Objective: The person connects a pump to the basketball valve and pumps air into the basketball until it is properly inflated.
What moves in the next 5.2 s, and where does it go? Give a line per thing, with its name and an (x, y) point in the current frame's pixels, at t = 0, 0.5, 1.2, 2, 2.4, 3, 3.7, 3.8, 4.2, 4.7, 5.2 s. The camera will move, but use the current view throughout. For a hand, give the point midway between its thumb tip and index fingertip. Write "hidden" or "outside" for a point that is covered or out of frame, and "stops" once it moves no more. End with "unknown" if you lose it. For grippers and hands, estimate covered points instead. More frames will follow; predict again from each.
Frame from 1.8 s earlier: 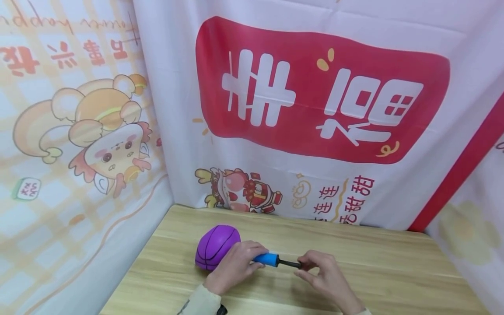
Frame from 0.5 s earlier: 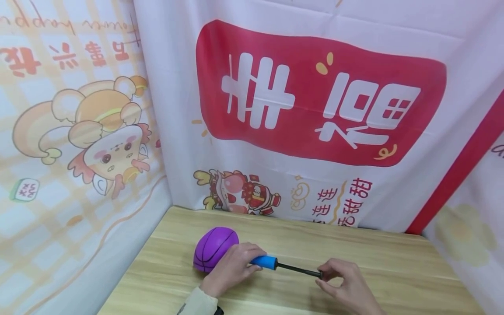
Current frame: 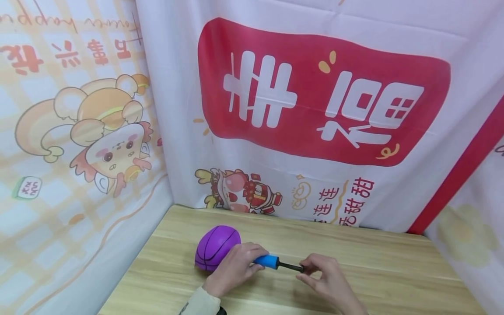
right hand: (293, 271) (280, 266) (313, 276) (282, 270) (286, 271) (311, 273) (283, 266) (281, 266) (291, 272) (312, 275) (290, 270)

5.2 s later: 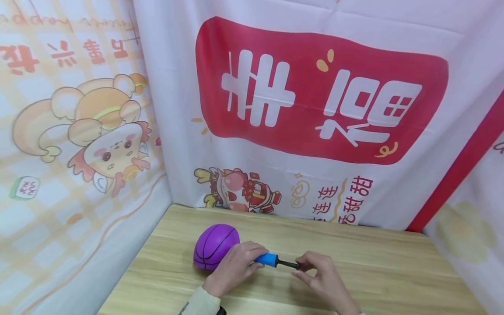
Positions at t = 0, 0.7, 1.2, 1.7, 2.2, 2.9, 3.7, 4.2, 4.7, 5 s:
right hand: (289, 268) (294, 268) (309, 272) (282, 265) (287, 268) (304, 272) (287, 267) (309, 270) (283, 264) (279, 263)

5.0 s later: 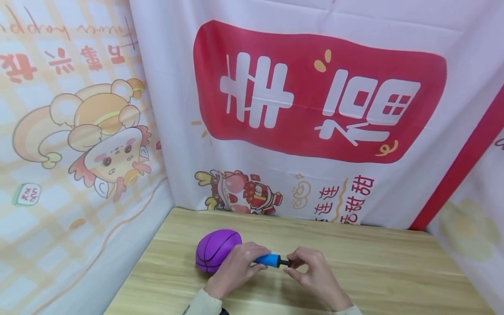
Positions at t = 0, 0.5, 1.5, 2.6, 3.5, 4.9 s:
right hand: (281, 265) (304, 268) (282, 267) (304, 263) (291, 265) (282, 265)

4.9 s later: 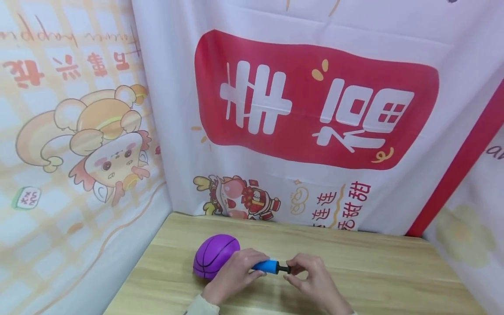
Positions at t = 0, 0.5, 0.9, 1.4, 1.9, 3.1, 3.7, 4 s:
right hand: (280, 270) (303, 271) (307, 268) (281, 267) (284, 269) (276, 265) (299, 270) (309, 269)

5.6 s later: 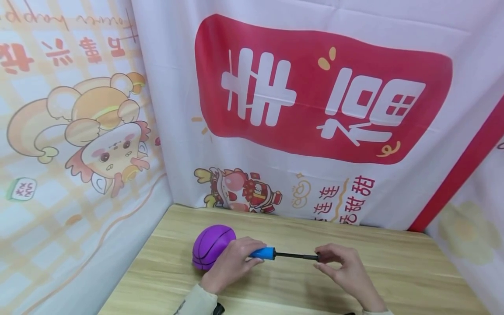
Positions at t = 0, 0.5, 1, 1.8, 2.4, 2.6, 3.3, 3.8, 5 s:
right hand: (308, 258) (294, 258) (281, 261) (304, 261) (279, 260) (286, 264) (305, 261) (278, 260) (304, 262)

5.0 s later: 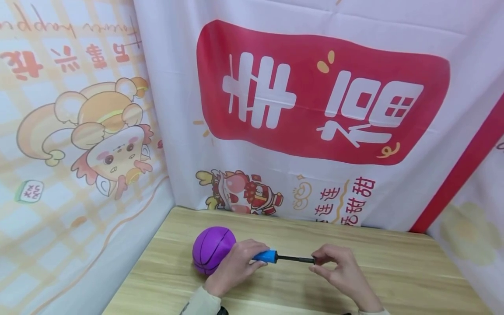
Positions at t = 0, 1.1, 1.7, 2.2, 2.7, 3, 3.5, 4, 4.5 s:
right hand: (306, 263) (301, 266) (305, 264) (279, 263) (297, 264) (310, 264) (289, 262) (280, 263) (310, 266)

